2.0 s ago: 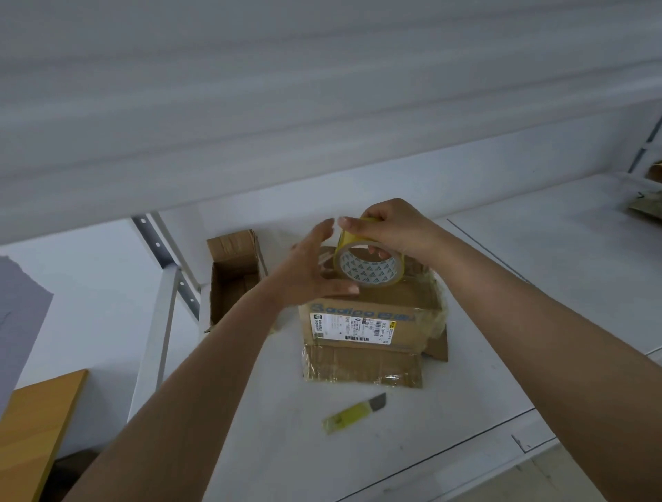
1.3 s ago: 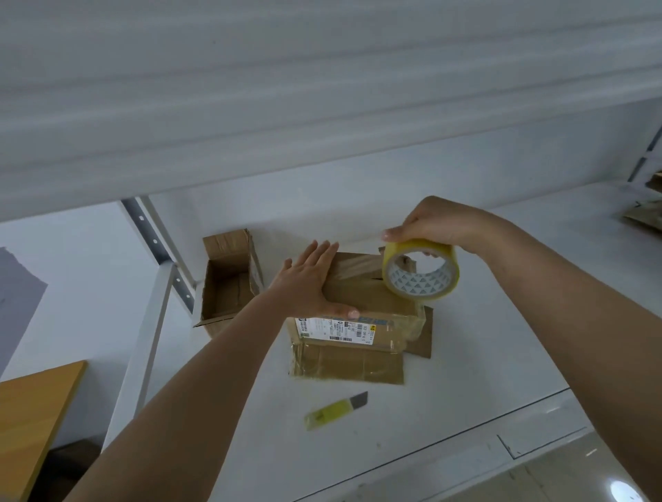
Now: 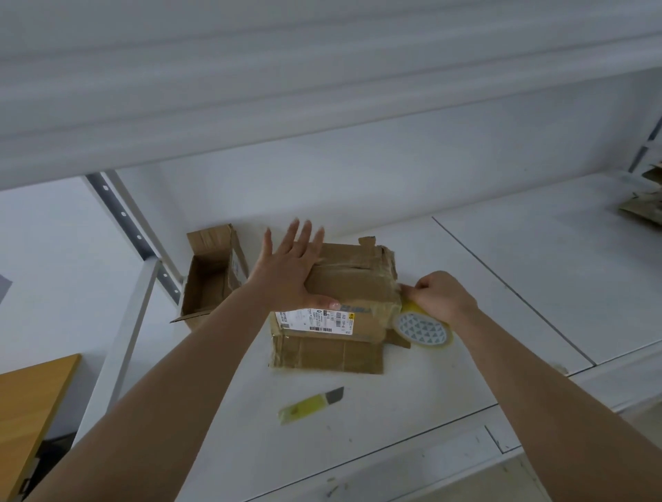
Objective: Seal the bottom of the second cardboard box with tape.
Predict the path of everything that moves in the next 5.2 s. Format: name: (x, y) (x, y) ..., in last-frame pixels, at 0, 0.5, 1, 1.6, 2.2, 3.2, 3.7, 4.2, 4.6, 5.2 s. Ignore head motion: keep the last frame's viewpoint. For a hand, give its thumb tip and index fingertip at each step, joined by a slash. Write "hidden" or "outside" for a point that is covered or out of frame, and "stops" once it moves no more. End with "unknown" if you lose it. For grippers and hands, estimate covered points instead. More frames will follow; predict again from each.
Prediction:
yellow tape roll: (422, 324) (424, 329) (406, 321) (407, 338) (414, 333) (436, 345) (440, 351) (446, 347) (425, 323) (440, 340)
larger cardboard box with shipping labels: (336, 300) (332, 299) (321, 295) (319, 299) (331, 297) (337, 293) (334, 295) (342, 299) (330, 329) (333, 331)
yellow utility knife: (310, 406) (310, 406) (316, 402) (350, 257) (376, 256) (399, 287) (377, 251) (384, 264) (345, 328) (330, 290)
left hand: (339, 303)/(323, 225) (360, 308)/(371, 266) (319, 408)/(313, 377) (350, 248)/(355, 274) (373, 250)/(373, 277) (391, 277)/(380, 282) (381, 277)/(362, 251) (377, 296)/(372, 270) (340, 368)/(347, 334) (351, 280)/(345, 295)
right hand: (395, 285)/(416, 308) (394, 287)/(420, 313) (382, 277)/(403, 304) (377, 293)/(400, 317) (395, 304)/(408, 308) (417, 302)/(422, 308) (432, 313)/(433, 319) (437, 304)/(438, 311) (410, 280)/(415, 287) (405, 289)/(409, 296)

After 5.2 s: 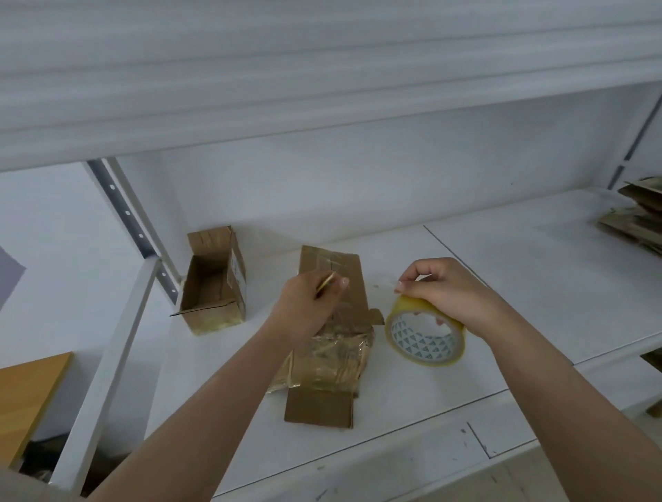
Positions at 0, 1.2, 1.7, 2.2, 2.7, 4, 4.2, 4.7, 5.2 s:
yellow tape roll: (425, 331) (442, 341) (429, 357) (386, 372) (384, 372) (409, 376) (411, 376) (417, 384) (421, 389)
yellow utility knife: (325, 284) (257, 306) (267, 322) (254, 342) (259, 351) (341, 294) (358, 319) (368, 336) (367, 322)
left hand: (344, 275)/(338, 291) (276, 297)/(260, 325) (280, 310)/(267, 334) (268, 326)/(265, 355) (269, 347)/(270, 356) (344, 287)/(341, 316) (364, 314)/(352, 339) (368, 330)/(349, 349) (348, 326)/(332, 311)
right hand: (394, 284)/(397, 290) (394, 307)/(408, 310) (382, 324)/(395, 330) (350, 333)/(361, 342) (347, 333)/(360, 343) (359, 350)/(373, 340) (377, 344)/(382, 349) (382, 339)/(390, 349) (391, 342)/(399, 354)

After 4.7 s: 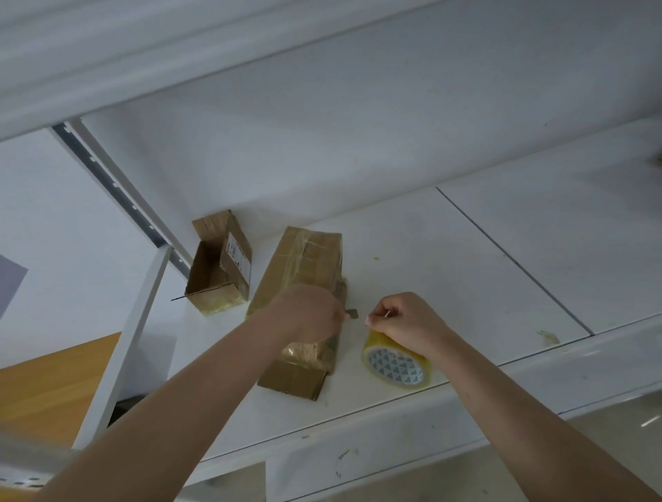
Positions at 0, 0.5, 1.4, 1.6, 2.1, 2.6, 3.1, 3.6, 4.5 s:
yellow tape roll: (397, 360) (405, 364) (403, 322) (403, 326) (410, 324) (404, 328) stops
larger cardboard box with shipping labels: (298, 305) (295, 304) (304, 290) (304, 290) (304, 290) (304, 290) (298, 290) (293, 287) (297, 301)
yellow utility knife: (343, 314) (338, 300) (327, 271) (348, 280) (376, 334) (230, 291) (249, 313) (219, 295) (253, 301)
left hand: (344, 307)/(323, 327) (330, 304)/(310, 289) (370, 261)/(351, 267) (385, 284)/(373, 301) (403, 337)/(401, 344) (259, 287)/(256, 272) (280, 313)/(264, 274) (229, 284)/(237, 266) (267, 283)/(255, 261)
right hand: (361, 315)/(370, 325) (375, 318)/(384, 330) (381, 273)/(386, 286) (387, 273)/(389, 290) (413, 296)/(414, 292) (346, 295)/(363, 263) (295, 312)/(317, 262) (290, 296)/(307, 254) (312, 290)/(348, 308)

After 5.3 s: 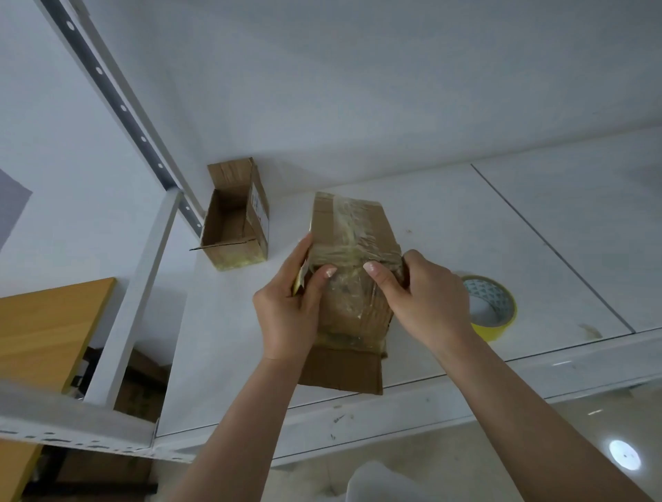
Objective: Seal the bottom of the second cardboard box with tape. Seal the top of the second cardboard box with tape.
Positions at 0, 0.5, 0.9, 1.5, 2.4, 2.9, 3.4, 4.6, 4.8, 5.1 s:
yellow tape roll: (483, 307) (483, 307) (483, 307) (483, 307) (480, 310) (501, 283) (464, 268) (452, 316) (437, 326) (437, 328)
larger cardboard box with shipping labels: (351, 277) (351, 289) (341, 293) (337, 277) (351, 278) (357, 280) (351, 278) stops
yellow utility knife: (299, 282) (284, 307) (235, 348) (258, 238) (338, 206) (366, 223) (382, 225) (263, 311) (286, 312) (301, 311)
left hand: (329, 264)/(306, 233) (330, 303)/(298, 269) (284, 319)/(271, 338) (310, 243)/(279, 236) (366, 214)/(348, 190) (385, 226)/(375, 207) (426, 216)/(408, 258) (278, 299)/(281, 321) (300, 301)/(307, 326) (304, 299)/(315, 328)
right hand: (372, 271)/(405, 285) (398, 245)/(414, 285) (368, 223)/(377, 201) (417, 226)/(406, 248) (477, 335)/(479, 333) (492, 297)/(506, 301) (439, 274)/(450, 279) (401, 286)/(421, 295) (398, 299)/(416, 309) (399, 298)/(416, 308)

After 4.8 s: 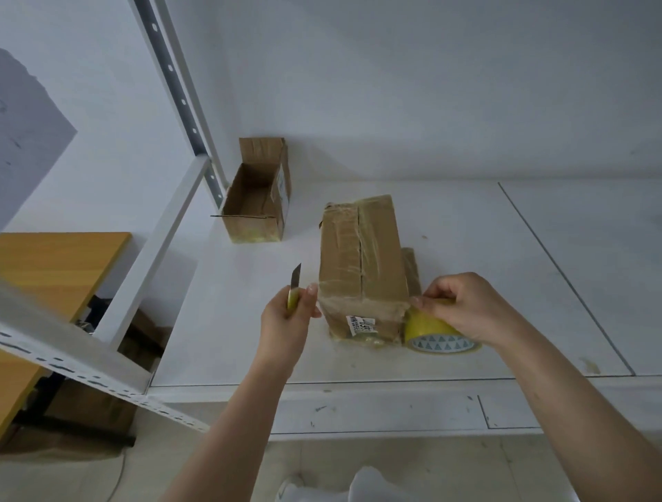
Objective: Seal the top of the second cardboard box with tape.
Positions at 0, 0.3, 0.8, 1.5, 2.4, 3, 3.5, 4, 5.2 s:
yellow tape roll: (441, 329) (439, 331) (441, 329) (466, 352) (468, 363) (488, 359) (490, 345) (487, 320) (502, 318)
yellow utility knife: (294, 291) (308, 292) (328, 214) (407, 253) (428, 277) (402, 274) (434, 256) (443, 314) (317, 301)
left hand: (310, 283)/(312, 308) (314, 282)/(319, 312) (331, 214)/(334, 255) (408, 247)/(396, 281) (438, 276)/(406, 294) (423, 286)/(392, 273) (495, 265)/(425, 285) (484, 313)/(489, 341) (354, 304)/(343, 262)
right hand: (406, 298)/(421, 311) (407, 297)/(421, 310) (410, 291)/(422, 306) (425, 307)/(434, 307) (454, 310)/(462, 321) (492, 306)/(500, 321) (502, 296)/(508, 306) (498, 283)/(496, 294) (378, 316)/(379, 258)

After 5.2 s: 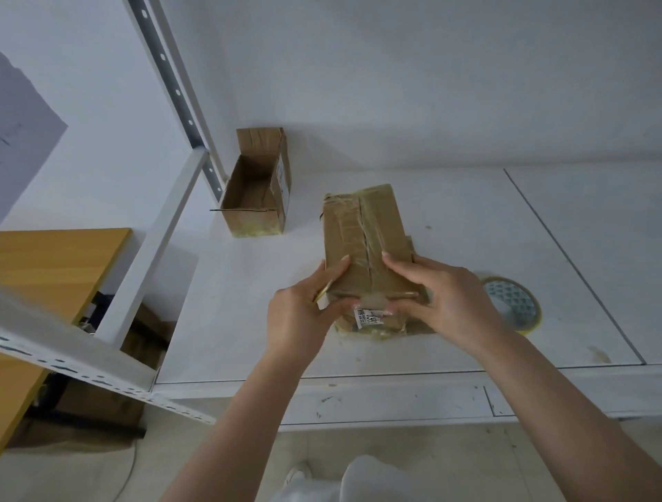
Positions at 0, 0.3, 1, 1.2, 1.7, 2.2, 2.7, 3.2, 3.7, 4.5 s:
larger cardboard box with shipping labels: (369, 261) (377, 261) (383, 254) (381, 255) (360, 253) (355, 257) (357, 257) (341, 253) (327, 252) (369, 251)
yellow utility knife: (320, 296) (313, 294) (338, 257) (334, 252) (302, 227) (300, 240) (295, 241) (278, 268) (309, 258) (270, 324)
left hand: (358, 298)/(346, 255) (352, 299)/(336, 242) (362, 236)/(358, 202) (356, 231)/(348, 196) (320, 213)/(321, 194) (317, 222)/(322, 200) (332, 243)/(324, 220) (319, 264)/(310, 245) (332, 261)/(309, 225) (290, 317)/(275, 289)
right hand: (383, 310)/(383, 250) (394, 298)/(394, 243) (431, 266)/(455, 243) (436, 256)/(445, 280) (435, 246)/(429, 227) (391, 241)/(383, 221) (379, 248)/(383, 229) (372, 273)/(375, 237) (378, 286)/(399, 283) (325, 197)/(338, 207)

